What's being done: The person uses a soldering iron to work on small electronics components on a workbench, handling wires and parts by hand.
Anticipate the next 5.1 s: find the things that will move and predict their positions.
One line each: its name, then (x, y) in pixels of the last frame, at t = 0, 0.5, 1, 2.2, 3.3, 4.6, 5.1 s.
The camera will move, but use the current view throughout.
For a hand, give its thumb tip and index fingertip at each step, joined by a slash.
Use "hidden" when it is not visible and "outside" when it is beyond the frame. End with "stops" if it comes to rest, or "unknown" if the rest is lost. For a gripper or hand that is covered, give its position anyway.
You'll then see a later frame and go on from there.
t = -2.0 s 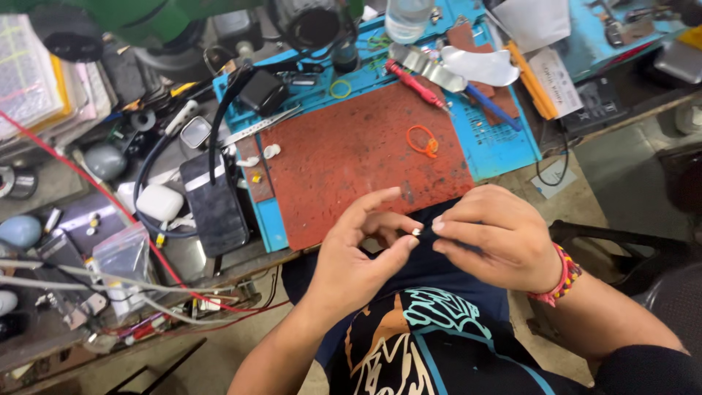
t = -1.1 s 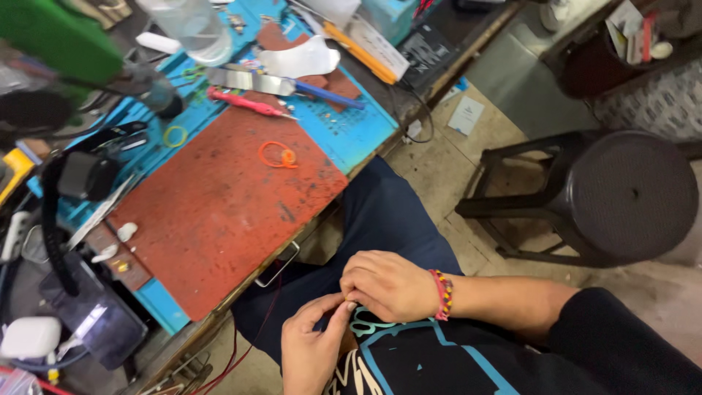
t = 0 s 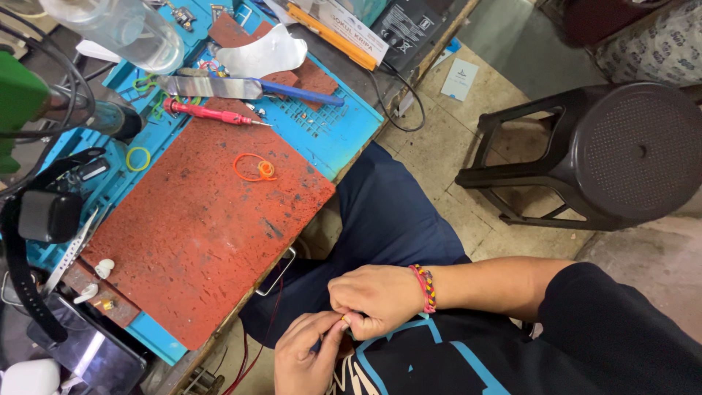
tiny yellow-taped battery: (344, 319) (343, 321) (340, 323) (352, 339) (327, 329) (329, 332) (312, 328)
left hand: (342, 323)/(340, 314) (344, 325)/(339, 317) (343, 326)/(339, 317) (352, 342)/(348, 337) (332, 334)/(323, 328) (330, 337)/(317, 333) (317, 334)/(303, 333)
right hand: (353, 319)/(349, 310) (348, 323)/(351, 311) (346, 322)/(351, 313) (364, 347)/(367, 328) (341, 331)/(341, 321) (344, 332)/(344, 316) (333, 316)/(325, 311)

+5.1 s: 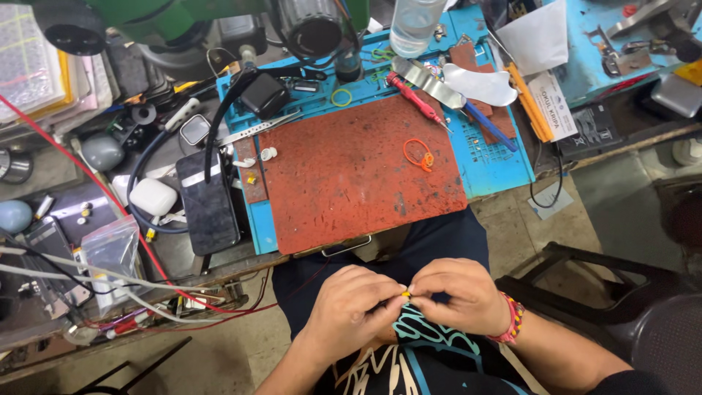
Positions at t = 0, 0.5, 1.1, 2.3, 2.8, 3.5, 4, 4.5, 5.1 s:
tiny yellow-taped battery: (406, 294) (406, 284) (406, 278) (341, 187) (345, 177) stops
left hand: (405, 302)/(398, 293) (402, 295)/(396, 284) (397, 290)/(393, 282) (314, 198)/(326, 189) outside outside/(113, 376) (309, 328)/(306, 318) (303, 331)/(298, 320) (250, 269)/(244, 258)
right hand: (416, 298)/(417, 289) (413, 281)/(415, 278) (410, 276)/(411, 272) (403, 279)/(402, 272) (261, 319)/(243, 366) (342, 321)/(346, 323) unknown

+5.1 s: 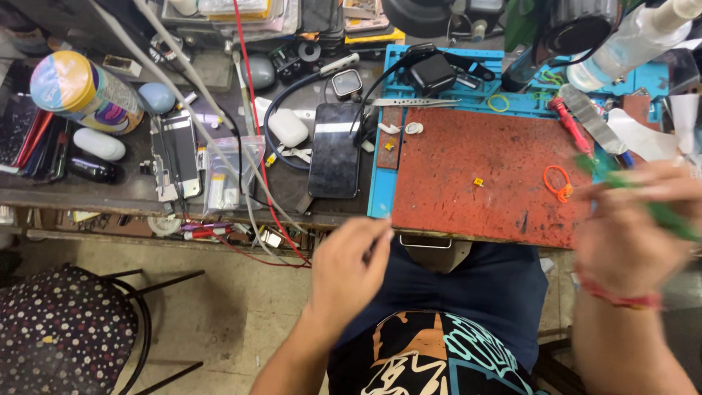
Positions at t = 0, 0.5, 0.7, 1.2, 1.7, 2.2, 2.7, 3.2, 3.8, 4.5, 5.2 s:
green soldering iron: (625, 187) (454, 179) (453, 180) (450, 179) (536, 194) (552, 225) (547, 228) (545, 231) (544, 234) (547, 230) (480, 144)
left hand: (392, 239)/(391, 226) (374, 176)/(377, 159) (377, 179)/(379, 162) (378, 182)/(380, 163) (404, 189)/(405, 170) (465, 203)/(482, 182) (469, 201)/(482, 182) (470, 199)/(482, 183) (470, 200)/(483, 184) (468, 200)/(483, 183) (458, 200)/(473, 179)
right hand: (574, 204)/(598, 206) (454, 187)/(463, 182) (453, 188)/(462, 183) (452, 189)/(462, 182) (541, 203)/(548, 192) (540, 227)/(557, 227) (533, 232)/(550, 233) (532, 234)/(548, 236) (531, 238)/(547, 242) (535, 234)/(551, 238) (472, 152)/(482, 139)

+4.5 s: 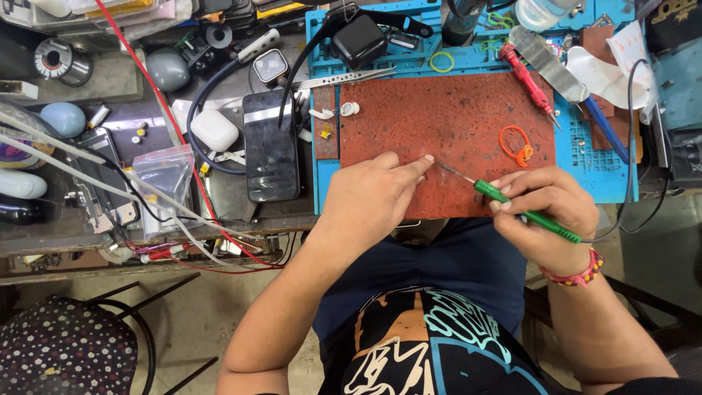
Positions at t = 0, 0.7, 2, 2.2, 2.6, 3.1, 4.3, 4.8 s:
green soldering iron: (505, 200) (420, 114) outside outside (517, 174) (499, 167) (505, 170) (537, 194)
left hand: (416, 180)/(430, 158) (405, 181)/(418, 156) (437, 185)/(450, 161) (450, 181)/(459, 161) (517, 197)/(520, 185) (505, 185)/(511, 170) (516, 191)/(521, 173) (551, 218)/(564, 213)
right hand: (493, 205)/(509, 209) (414, 124)/(421, 108) outside outside (566, 205)/(561, 193) outside outside (607, 225)/(557, 190)

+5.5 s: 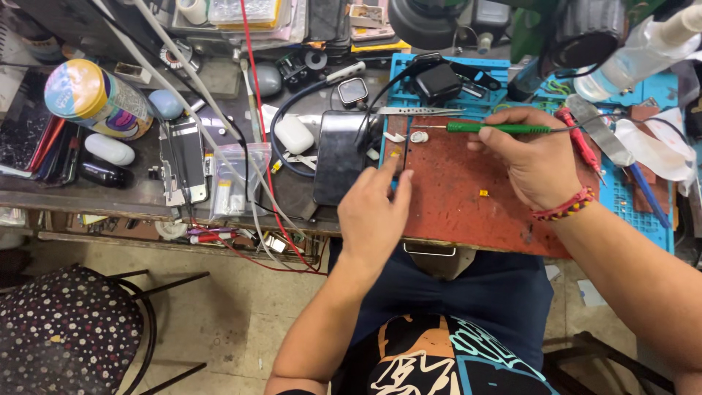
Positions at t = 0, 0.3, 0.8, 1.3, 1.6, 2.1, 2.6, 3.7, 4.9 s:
green soldering iron: (480, 127) (466, 123) (461, 125) (531, 131) (576, 233) (551, 242) (542, 247) stops
left hand: (408, 173)/(396, 154) (408, 178)/(398, 161) (416, 186)/(405, 167) (451, 208)/(453, 187) (476, 208)/(484, 186) (483, 200)/(484, 190) stops
right hand: (489, 133)/(492, 120) (469, 130)/(471, 119) (465, 131)/(466, 123) (538, 137)/(545, 127) (566, 235)/(580, 232) (537, 239)/(553, 241) (527, 246)/(542, 248) (527, 254)/(538, 253) (530, 251)/(544, 255)

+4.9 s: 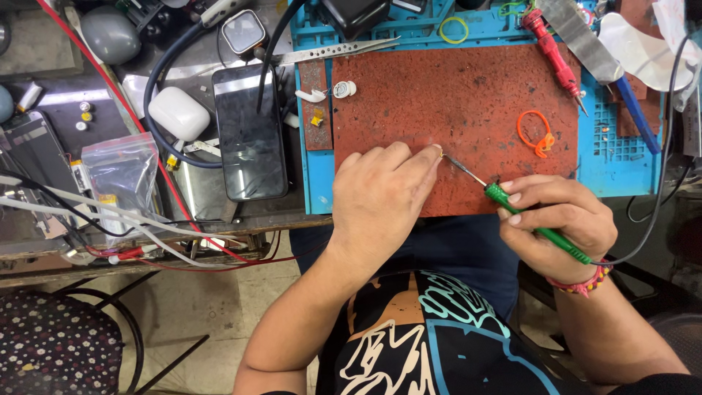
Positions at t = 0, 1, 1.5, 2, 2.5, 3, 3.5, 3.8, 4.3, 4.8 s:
green soldering iron: (516, 208) (539, 148) (521, 158) (523, 161) (527, 158) (561, 200) (531, 192) (523, 197) (522, 201) (515, 208)
left hand: (435, 165)/(435, 150) (510, 172)/(505, 147) (520, 162)/(521, 161) (526, 166)/(526, 166) (529, 166)/(530, 166) (566, 219)/(568, 204) (440, 167)/(439, 143) (436, 162)/(434, 145) stops
right hand: (501, 210)/(517, 217) (570, 173)/(581, 160) outside outside outside (609, 213)/(576, 190) (522, 199)/(540, 196) (512, 207)/(529, 207) (511, 209)/(526, 209) (502, 214)/(515, 216)

